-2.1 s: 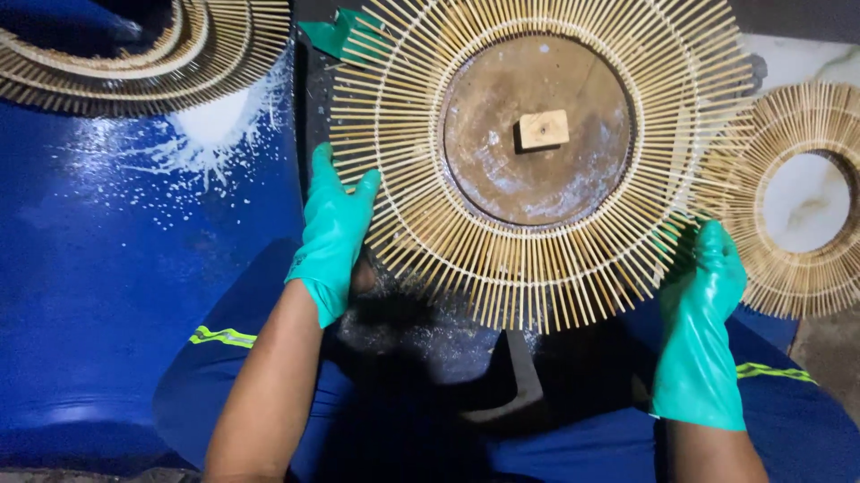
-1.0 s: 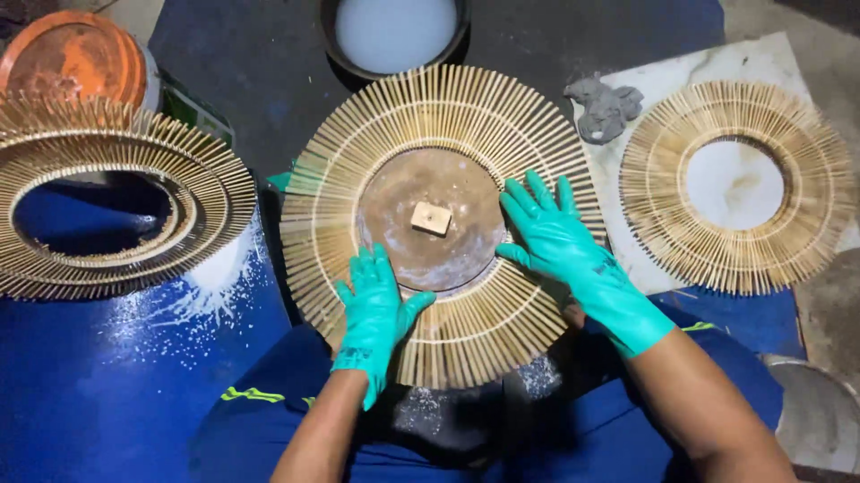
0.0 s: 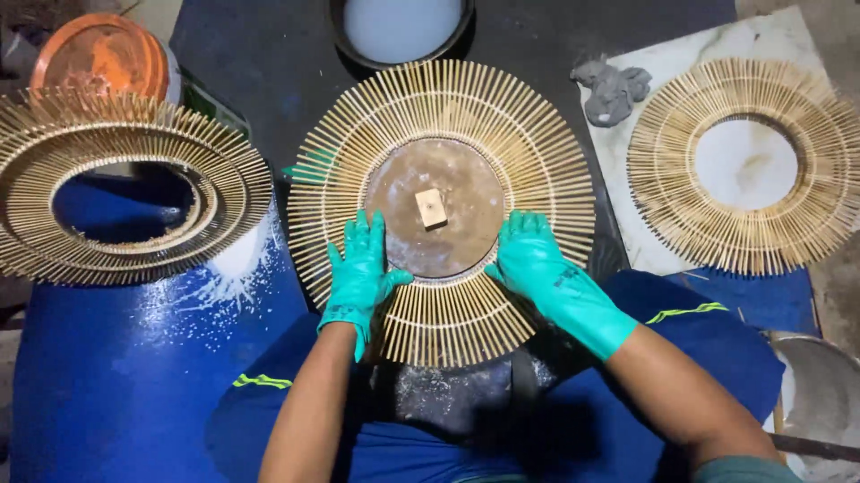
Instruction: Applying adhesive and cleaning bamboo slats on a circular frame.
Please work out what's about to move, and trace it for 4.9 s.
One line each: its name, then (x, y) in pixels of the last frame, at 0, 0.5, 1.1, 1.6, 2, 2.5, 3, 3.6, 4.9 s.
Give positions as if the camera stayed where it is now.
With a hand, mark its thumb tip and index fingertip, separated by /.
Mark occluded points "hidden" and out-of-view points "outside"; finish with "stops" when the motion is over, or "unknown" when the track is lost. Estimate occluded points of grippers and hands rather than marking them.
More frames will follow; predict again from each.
round bamboo slat frame with wooden center disc: (437, 209) (434, 213) (430, 215) (425, 200) (425, 205) (424, 202) (428, 202) (437, 205) (349, 136)
left hand: (410, 279)/(374, 215) (408, 282)/(371, 217) (423, 291)/(375, 233) (422, 280)/(368, 226) (429, 281)/(367, 231) (429, 275)/(372, 227) (416, 259)/(377, 209) (442, 196)/(411, 195) (289, 105)/(304, 111)
right hand: (487, 265)/(506, 218) (485, 244)/(491, 191) (485, 255)/(490, 202) (474, 254)/(485, 196) (475, 241)/(483, 186) (473, 238)/(486, 191) (515, 234)/(523, 187) (607, 201)/(630, 154) (553, 153)/(538, 167)

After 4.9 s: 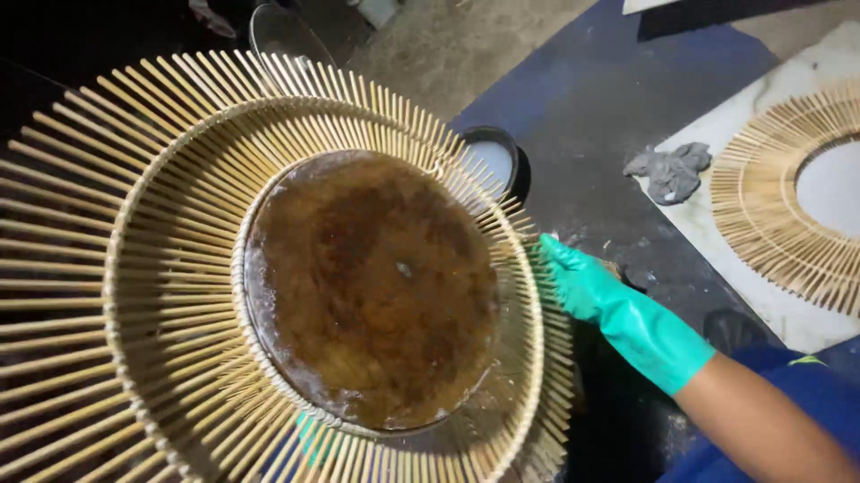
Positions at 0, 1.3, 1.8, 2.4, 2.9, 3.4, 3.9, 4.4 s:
round bamboo slat frame with wooden center disc: (370, 288) (451, 315) (467, 313) (475, 298) (470, 311) (471, 290) (459, 318) (459, 318)
thin bamboo stick: outside outside outside outside outside outside (611, 287) (616, 295)
long dark metal file: hidden hidden hidden outside outside outside (590, 264) (660, 271)
left hand: (320, 282)/(336, 279) (311, 382)/(344, 371) (362, 358)/(319, 350) (514, 364)/(468, 317) (496, 380)/(458, 325) (453, 362)/(456, 326) (513, 351)/(505, 325) (549, 346)/(552, 339)
right hand: (554, 240)/(544, 257) (609, 212)/(596, 212) (685, 197)/(690, 182) outside outside outside (632, 314)/(636, 271) (665, 309)/(680, 266)

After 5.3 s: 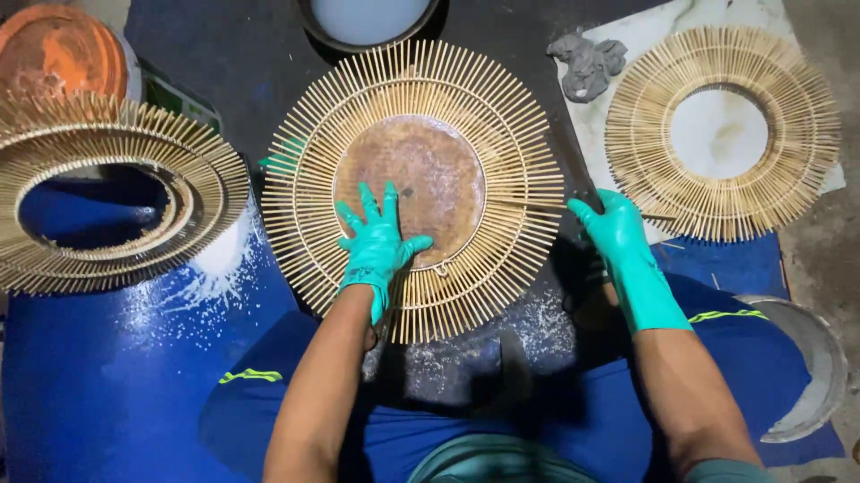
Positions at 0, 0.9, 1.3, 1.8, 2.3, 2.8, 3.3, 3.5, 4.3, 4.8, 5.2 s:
thin bamboo stick: (571, 208) (575, 206) (576, 208) (514, 281) (526, 295) (539, 289) (581, 214) (570, 218) (570, 216) (598, 196) (500, 260)
long dark metal file: (580, 181) (577, 180) (591, 190) (542, 312) (548, 305) (561, 305) (609, 207) (588, 208) (584, 205) (694, 164) (596, 304)
left hand: (432, 245)/(388, 185) (432, 243)/(392, 180) (435, 240)/(390, 179) (438, 227)/(382, 176) (430, 237)/(391, 177) (434, 237)/(402, 178) (437, 242)/(404, 178) (436, 246)/(406, 179) (441, 241)/(409, 180) (441, 229)/(409, 176) (444, 231)/(413, 174)
right hand: (571, 205)/(577, 203) (569, 205)/(576, 207) (579, 208)/(585, 202) (539, 296)/(530, 293) (545, 298)/(537, 286) (554, 283)/(552, 270) (576, 211)/(606, 195) (562, 215)/(576, 214) (562, 212)/(578, 214) (600, 210)/(607, 203) (522, 273)/(516, 249)

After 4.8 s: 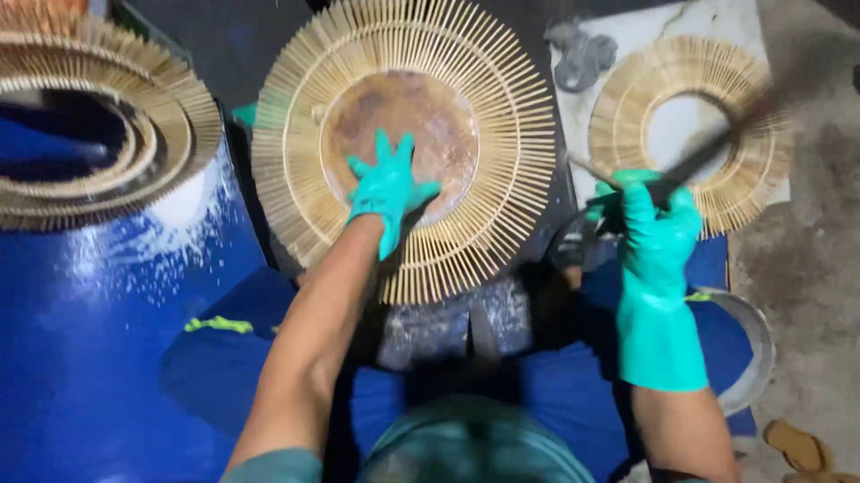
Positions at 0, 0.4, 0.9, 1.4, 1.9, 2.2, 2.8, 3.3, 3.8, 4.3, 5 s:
thin bamboo stick: (605, 177) (504, 229) (526, 235) (523, 234) (577, 205) (560, 205) (565, 212) (566, 207) (563, 208) (577, 199) (571, 206)
long dark metal file: (705, 154) (599, 279) (592, 265) (583, 268) (638, 190) (600, 180) (603, 188) (602, 183) (597, 186) (618, 177) (607, 183)
left hand: (438, 195)/(410, 136) (440, 198)/(414, 133) (431, 206)/(418, 139) (437, 207)/(420, 142) (438, 208)/(418, 146) (436, 211)/(420, 148) (424, 216)/(419, 155) (430, 216)/(416, 149) (429, 215)/(415, 149) (427, 216)/(412, 148) (421, 220)/(407, 157)
right hand: (608, 190)/(613, 185) (528, 244)/(524, 219) (539, 260)/(527, 233) (531, 249)/(526, 227) (580, 207)/(590, 204) (562, 204)/(580, 208) (563, 209)/(578, 214) (563, 204)/(582, 202) (560, 208)/(574, 207) (575, 196)/(591, 196) (570, 204)/(582, 206)

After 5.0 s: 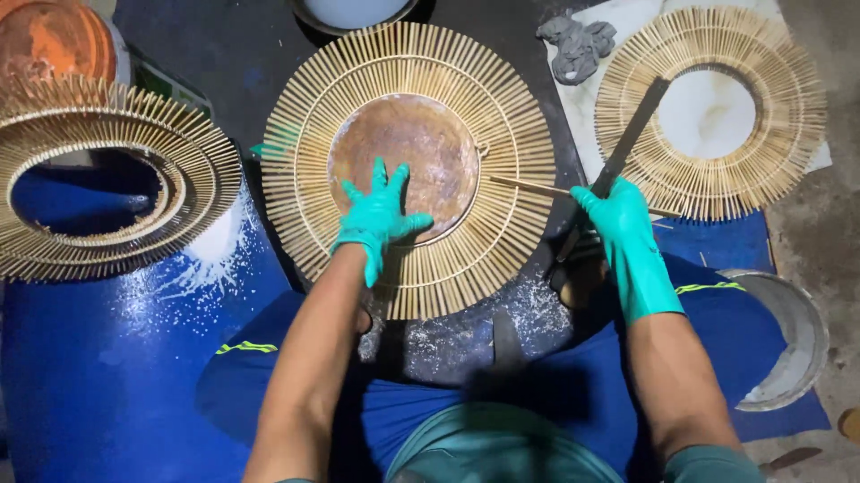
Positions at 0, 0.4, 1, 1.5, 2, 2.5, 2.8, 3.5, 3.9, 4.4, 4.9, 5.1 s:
round bamboo slat frame with wooden center disc: (404, 169) (407, 162) (401, 156) (403, 150) (403, 153) (403, 159) (403, 155) (406, 164) (399, 163) stops
thin bamboo stick: (578, 195) (569, 197) (521, 217) (527, 226) (521, 220) (514, 233) (535, 212) (532, 227) (584, 195) (562, 202) (551, 187) (520, 203)
long dark metal file: (613, 168) (596, 175) (588, 235) (595, 242) (589, 242) (598, 251) (597, 242) (594, 255) (625, 164) (594, 170) (661, 167) (611, 208)
right hand: (575, 193)/(590, 193) (566, 197)/(579, 190) (534, 235)/(525, 217) (529, 233)/(527, 221) (527, 238)/(524, 221) (526, 236)/(525, 219) (532, 235)/(532, 216) (537, 250)/(530, 217) (581, 194)/(599, 197) (559, 200)/(571, 199) (557, 189)/(559, 181) (535, 208)/(537, 192)

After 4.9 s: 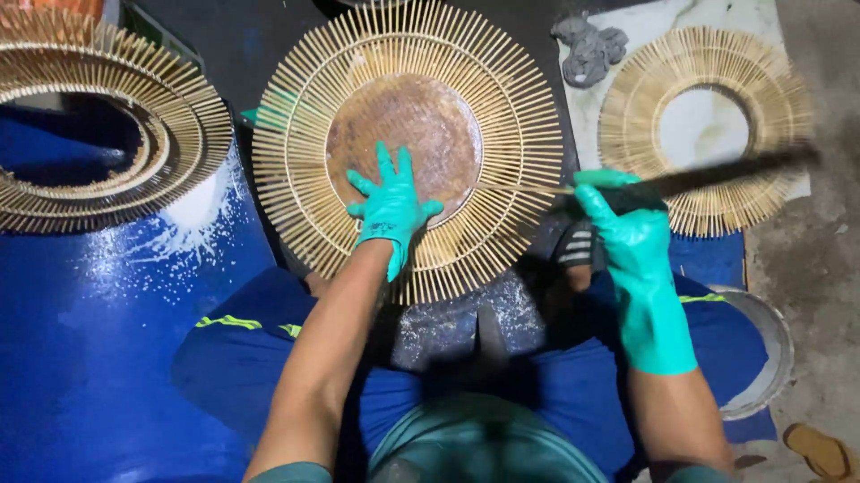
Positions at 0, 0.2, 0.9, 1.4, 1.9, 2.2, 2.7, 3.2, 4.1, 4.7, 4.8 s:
round bamboo slat frame with wooden center disc: (404, 153) (408, 149) (412, 150) (416, 145) (416, 147) (418, 158) (424, 148) stops
thin bamboo stick: (571, 190) (537, 203) (542, 211) (551, 210) (549, 210) (557, 224) (550, 216) (550, 222) (608, 199) (582, 209) (587, 206)
long dark metal file: (685, 181) (630, 218) (625, 233) (627, 234) (611, 236) (630, 256) (625, 256) (629, 249) (660, 177) (618, 192) (626, 191)
left hand: (442, 209)/(404, 147) (441, 211)/(406, 146) (437, 216)/(411, 150) (426, 215)/(417, 148) (429, 219)/(415, 152) (424, 218)/(411, 160) (419, 217)/(413, 155) (422, 218)/(406, 159) (417, 216)/(405, 164) (409, 221)/(404, 165) (401, 221)/(401, 166)
right hand: (578, 193)/(579, 184) (553, 210)/(556, 194) (554, 224)/(558, 208) (552, 232)/(557, 216) (549, 226)/(553, 207) (558, 227)/(559, 211) (551, 239)/(551, 221) (554, 225)/(553, 210) (607, 200)/(615, 203) (583, 209)/(592, 212) (590, 205)/(598, 208)

